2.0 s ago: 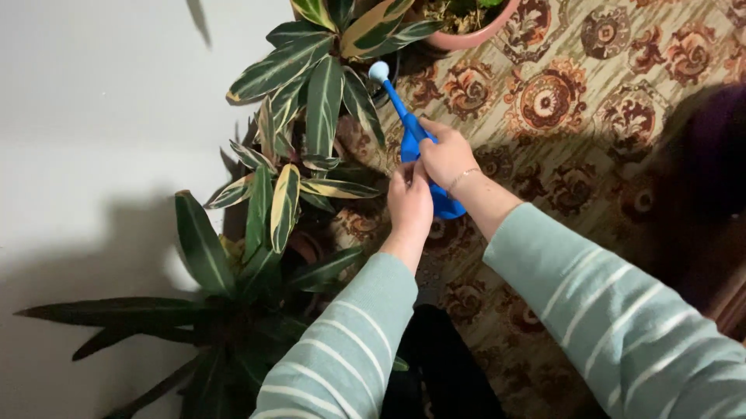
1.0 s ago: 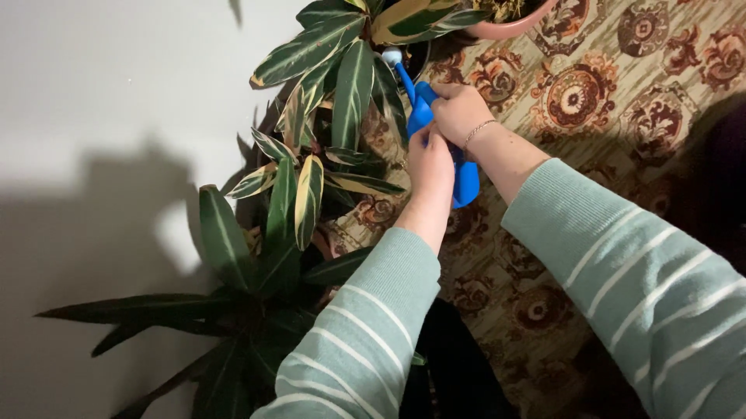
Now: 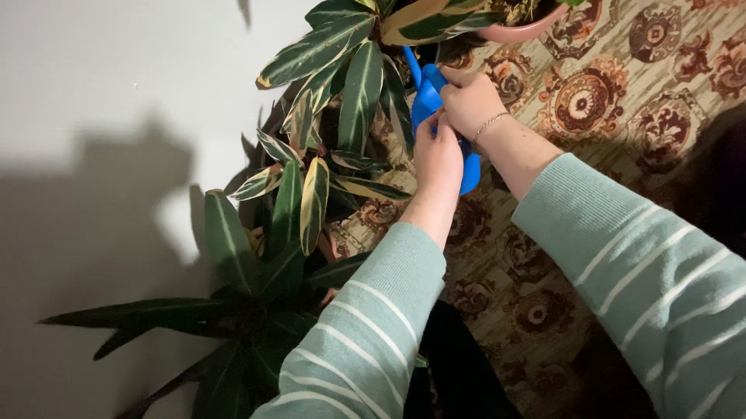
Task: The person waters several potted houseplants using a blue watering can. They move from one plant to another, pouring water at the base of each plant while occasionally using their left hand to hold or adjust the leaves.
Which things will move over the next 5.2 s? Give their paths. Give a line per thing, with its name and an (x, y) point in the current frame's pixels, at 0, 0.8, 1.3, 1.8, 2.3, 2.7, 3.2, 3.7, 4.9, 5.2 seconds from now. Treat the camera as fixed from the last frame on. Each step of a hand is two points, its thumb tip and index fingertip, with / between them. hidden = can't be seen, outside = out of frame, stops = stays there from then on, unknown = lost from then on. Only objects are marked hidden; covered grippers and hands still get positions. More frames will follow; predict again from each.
blue watering can: (443, 125) (444, 141) (446, 136) (450, 128) (447, 133) (461, 144) (453, 119) (467, 110) (460, 122) (455, 105)
left hand: (440, 113)/(446, 112) (444, 130)/(443, 127) (443, 128)/(441, 126) (452, 121)/(450, 117) (449, 127)/(446, 119) (460, 133)/(457, 128) (454, 110)/(454, 103) (467, 101)/(467, 97) (456, 117)/(457, 107) (454, 100)/(452, 91)
right hand: (451, 90)/(441, 68) (438, 110)/(428, 91) (438, 105)/(430, 85) (447, 93)/(440, 75) (447, 97)/(438, 79) (456, 103)/(450, 90) (458, 81)/(452, 61) (472, 70)/(458, 53) (464, 85)/(456, 64) (458, 65)/(441, 50)

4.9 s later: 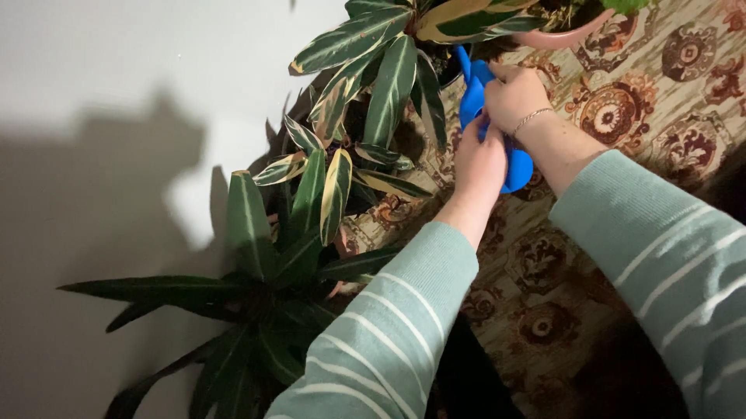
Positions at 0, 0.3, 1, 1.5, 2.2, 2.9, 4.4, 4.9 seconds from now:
blue watering can: (492, 122) (489, 105) (503, 113) (487, 134) (493, 129) (482, 133) (501, 108) (499, 138)
left hand: (494, 115)/(492, 107) (493, 99)/(488, 90) (519, 111)/(516, 103) (482, 137)/(490, 147) (415, 207)/(427, 158) (382, 149)/(375, 117) (386, 152)/(378, 119) (386, 155)/(378, 122)
right hand: (499, 85)/(491, 63) (495, 64)/(478, 48) (511, 70)/(497, 59) (497, 96)/(479, 76) (504, 89)/(490, 66) (491, 89)/(473, 69) (511, 59)/(488, 50) (508, 96)/(487, 76)

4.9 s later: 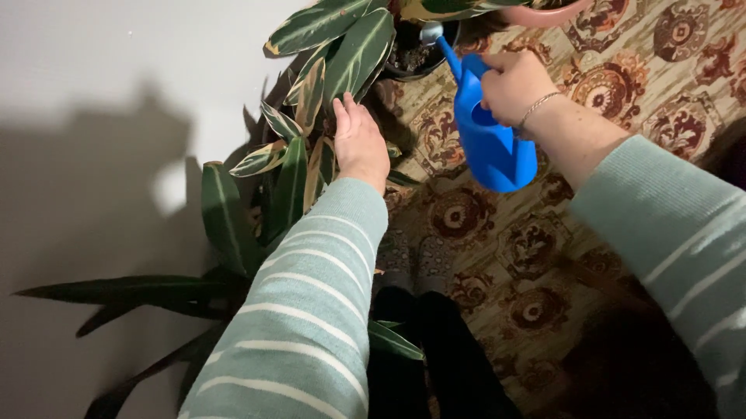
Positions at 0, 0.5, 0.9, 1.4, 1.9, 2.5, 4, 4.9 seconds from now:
blue watering can: (490, 125) (470, 114) (485, 111) (460, 142) (464, 142) (465, 142) (576, 109) (588, 108)
left hand: (374, 145)/(365, 110) (374, 141)/(366, 109) (375, 144)/(367, 110) (375, 138)/(370, 110) (380, 144)/(373, 112) (383, 141)/(374, 110) (592, 101)/(577, 105) (648, 46)/(632, 52)
right hand: (499, 80)/(477, 59) (485, 69)/(475, 43) (500, 71)/(492, 45) (483, 128)/(477, 106) (481, 140)/(474, 115) (482, 140)/(478, 115) (617, 73)/(600, 72) (605, 36)/(581, 53)

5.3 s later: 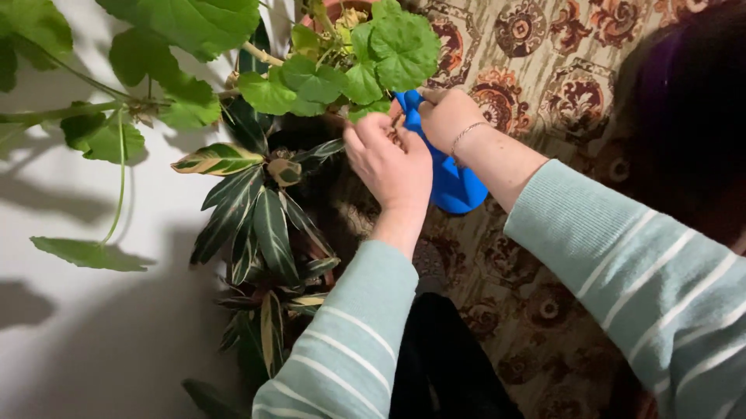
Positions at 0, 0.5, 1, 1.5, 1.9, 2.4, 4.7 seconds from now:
blue watering can: (441, 156) (440, 161) (435, 149) (453, 119) (436, 136) (451, 127) hidden
left hand: (404, 133)/(391, 125) (422, 99)/(396, 78) (352, 142)/(348, 114) (367, 148)/(368, 104) (355, 151)/(356, 122) (358, 151)/(356, 118) (356, 153)/(353, 116)
right hand: (420, 104)/(417, 96) (429, 110)/(420, 107) (414, 95)/(408, 89) (433, 65)/(428, 64) (407, 79)/(404, 87) (440, 80)/(419, 70) unknown

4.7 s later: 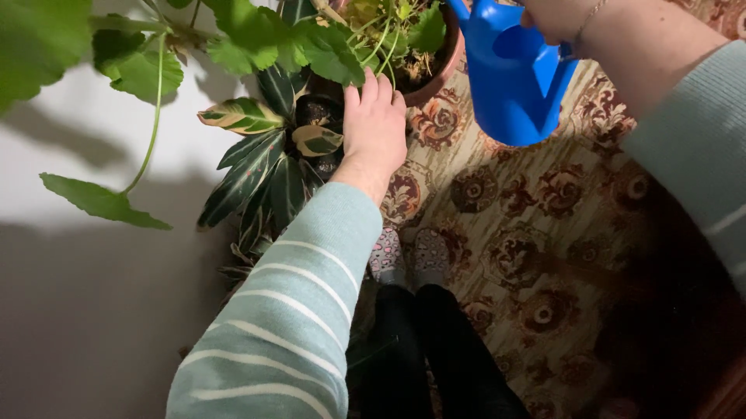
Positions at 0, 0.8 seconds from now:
left hand: (397, 131)/(399, 90) (384, 127)/(383, 100)

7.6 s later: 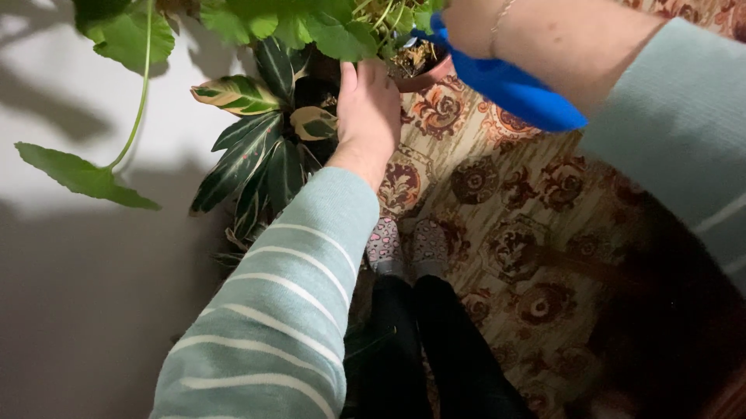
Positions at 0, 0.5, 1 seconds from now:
blue watering can: (507, 77) (505, 86) (504, 97)

